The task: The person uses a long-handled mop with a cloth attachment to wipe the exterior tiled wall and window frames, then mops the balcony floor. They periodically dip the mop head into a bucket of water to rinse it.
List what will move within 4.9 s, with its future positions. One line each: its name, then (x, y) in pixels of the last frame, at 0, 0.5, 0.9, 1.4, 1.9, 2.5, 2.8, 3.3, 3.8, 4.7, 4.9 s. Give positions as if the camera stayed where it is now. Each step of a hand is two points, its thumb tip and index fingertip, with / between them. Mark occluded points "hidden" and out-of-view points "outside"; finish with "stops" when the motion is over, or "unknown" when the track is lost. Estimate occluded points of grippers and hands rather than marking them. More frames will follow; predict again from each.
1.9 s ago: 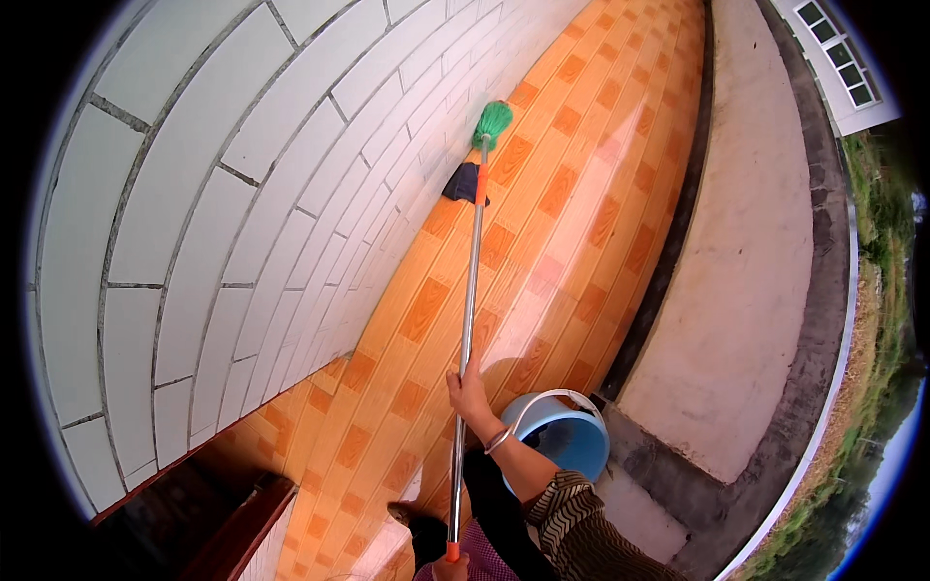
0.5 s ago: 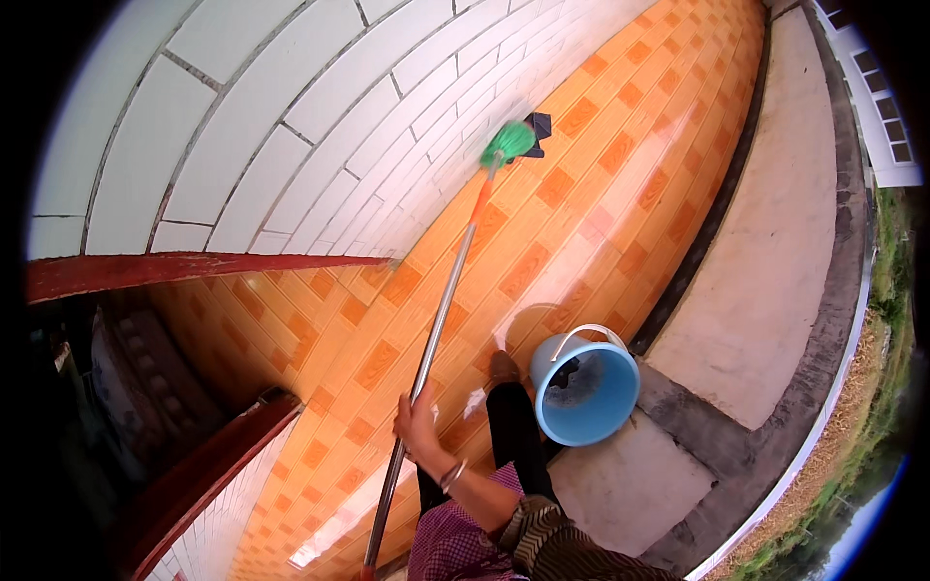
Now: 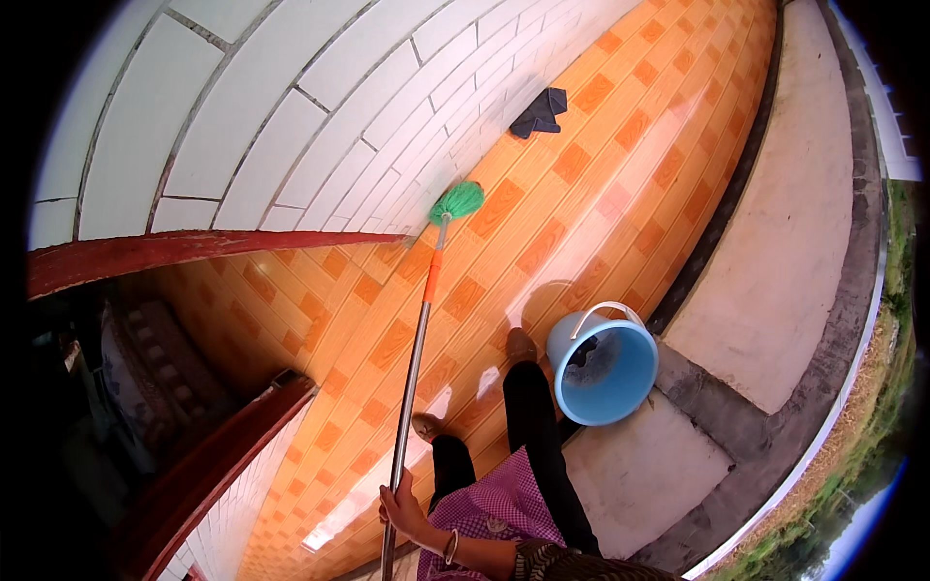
long-handled mop with green head: (417, 356) (535, 217) (457, 345) (491, 381) (569, 340) (544, 366) (459, 388) (381, 465) hidden (374, 564) (306, 534)
dark navy cloth: (539, 113) (539, 113) (450, 220) (418, 288) (429, 280) (435, 292) (471, 363) (634, 465) (651, 410) (575, 417) (557, 418)
left hand: (416, 579)/outside (459, 475)/(440, 468) (415, 576)/outside outside outside outside (389, 564)/(378, 565) (230, 580)/(214, 571) unknown
right hand: (380, 485)/(391, 465) (534, 218)/(520, 229) (431, 435)/(425, 448) (454, 449)/(452, 464) (462, 306)/(458, 295) (473, 258)/(481, 262) (561, 328)/(576, 336) (652, 427)/(659, 436) (648, 426)/(673, 401) unknown

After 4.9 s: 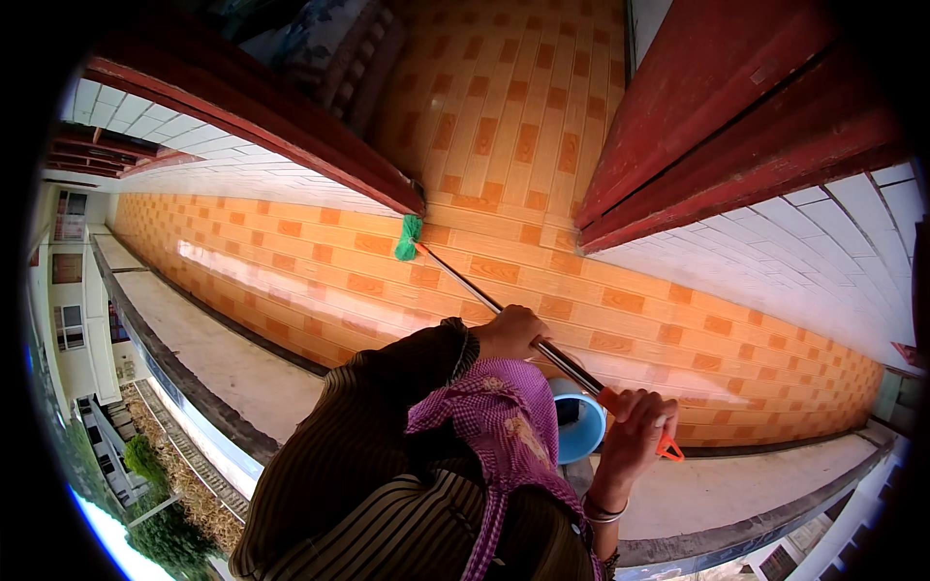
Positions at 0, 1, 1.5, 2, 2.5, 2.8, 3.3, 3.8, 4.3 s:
long-handled mop with green head: (487, 301) (571, 313) (493, 327) (428, 271) (549, 328) (462, 318) (628, 370) (478, 380) (580, 376)
left hand: (540, 349)/(531, 343) (623, 385)/(617, 376) (578, 386)/(582, 377) (477, 304)/(474, 300) (628, 412)/(621, 404) (523, 378)/(519, 372) (687, 462)/(682, 456) (523, 422)/(516, 417) (625, 434)/(629, 429)
right hand: (665, 412)/(648, 424) (740, 461)/(719, 472) (734, 425)/(716, 433) (561, 324)/(558, 344) (765, 515)/(733, 520) (629, 419)/(617, 438) unknown

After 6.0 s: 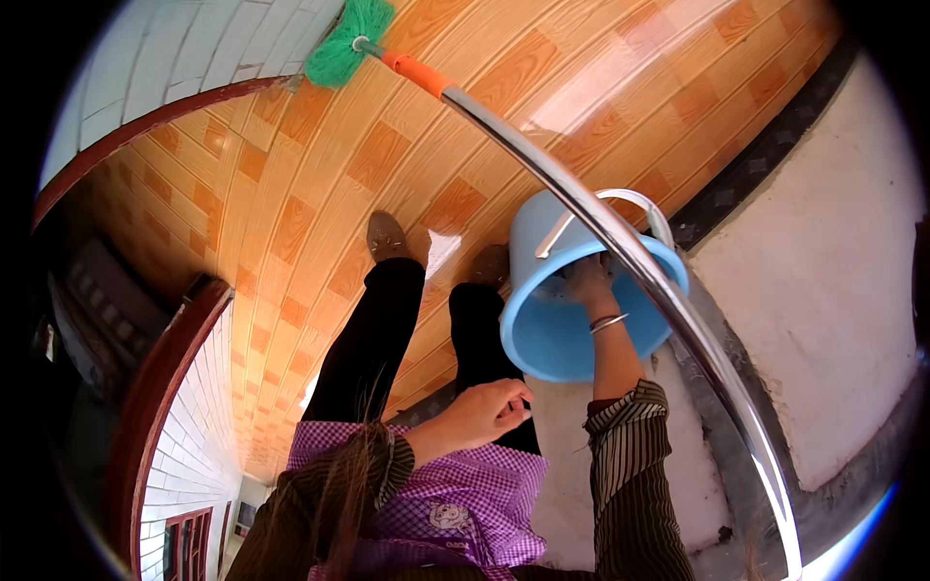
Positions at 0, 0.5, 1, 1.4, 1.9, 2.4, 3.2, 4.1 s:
dark navy cloth: (578, 273) (560, 298) (542, 342) (576, 292) (554, 295) (548, 370) (563, 272) (546, 369)
left hand: (520, 408)/(518, 393) (557, 340)/(535, 314) (578, 309)/(587, 299) (577, 331)/(572, 309) (554, 339)/(536, 301) (583, 333)/(573, 301) (566, 307)/(544, 278) (588, 315)/(586, 321)
right hand: (561, 270)/(570, 246) (562, 312)/(583, 292) (570, 340)/(567, 345) (608, 275)/(608, 283) (547, 286)/(558, 278) (554, 382)/(563, 382) (568, 263)/(587, 251) (550, 369)/(556, 378)

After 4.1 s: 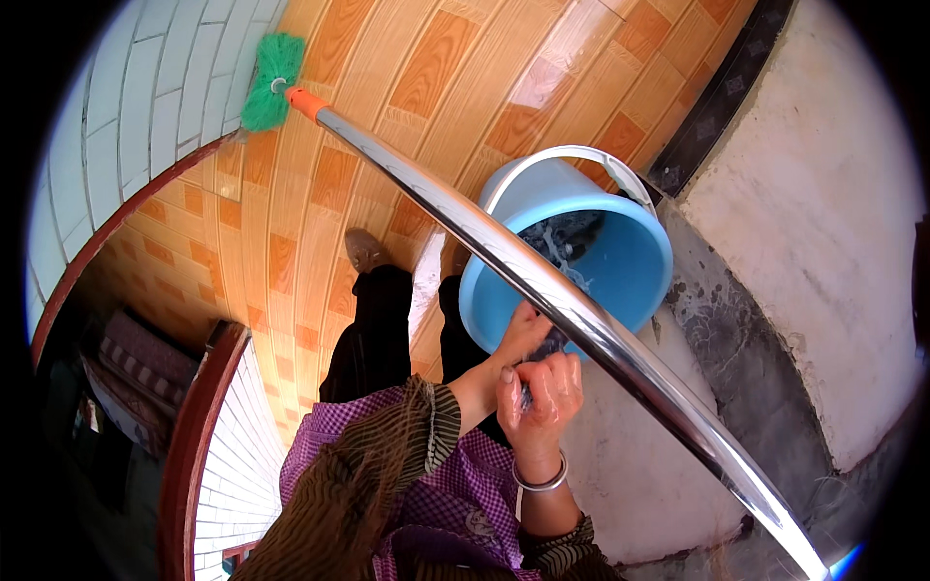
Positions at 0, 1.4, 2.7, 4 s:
dark navy cloth: (545, 353) (566, 361) (578, 340) (513, 492)
left hand: (562, 293)/(565, 298) (561, 321)/(562, 302) (574, 304)/(577, 323) (485, 451)/(490, 450)
right hand: (508, 365)/(520, 374) (564, 385)/(577, 356) (621, 301)/(600, 309) outside/(539, 579)

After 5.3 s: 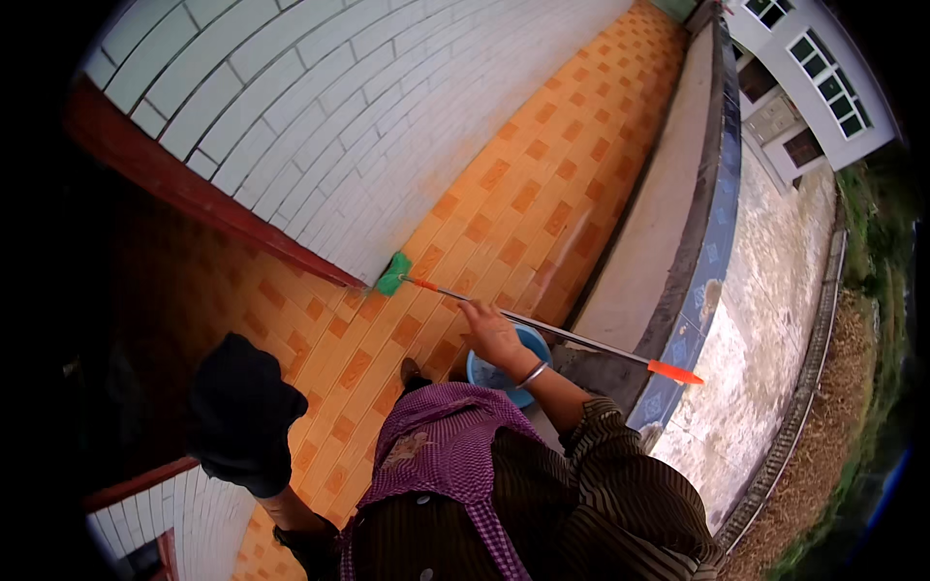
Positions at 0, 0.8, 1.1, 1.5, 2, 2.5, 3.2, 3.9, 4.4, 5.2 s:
long-handled mop with green head: (509, 315) (491, 277) (388, 351) (299, 449) (244, 438) (344, 397) (369, 406) (353, 405) (295, 405) (172, 498)
dark navy cloth: (244, 414) (280, 554) outside outside outside hidden outside hidden hidden hidden
left hand: (259, 421)/(225, 419) (297, 536)/(251, 547) outside/(285, 578) outside outside unknown
right hand: (466, 336)/(463, 305) (507, 311)/(510, 310) (370, 382)/(376, 377) (280, 467)/(285, 459) (292, 489)/(295, 477) (360, 413)/(361, 411) (360, 403)/(374, 402) (363, 427)/(366, 417) (331, 431)/(336, 424) (238, 572)/(238, 563)

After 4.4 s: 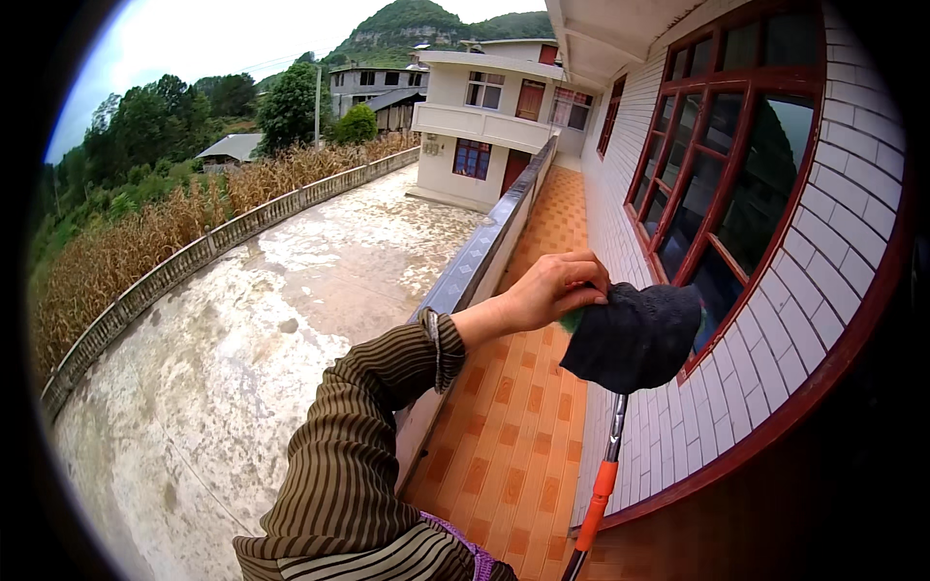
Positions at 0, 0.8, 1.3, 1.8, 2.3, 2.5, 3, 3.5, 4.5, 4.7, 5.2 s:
long-handled mop with green head: (575, 564) (692, 412) (696, 407) (777, 271) (742, 299) (739, 273) (748, 304) (761, 335) (799, 296) (790, 327) (800, 271)
dark navy cloth: (632, 336) (822, 151) (851, 239) (833, 77) (837, 127) (807, 108) (836, 123) (852, 128) (860, 86) (870, 112) (849, 69)
left hand: (600, 297)/(599, 290) (544, 520)/(557, 497) (617, 461)/(601, 465) (564, 438)/(547, 443) unknown
right hand: outside (619, 461)/(618, 468) (617, 424)/(615, 433) (728, 285)/(726, 293) (684, 322)/(682, 328) (691, 303)/(687, 312) (692, 330)/(691, 337) (699, 360)/(696, 366) (744, 301)/(739, 308) (722, 333)/(719, 339) (768, 271)/(761, 280)

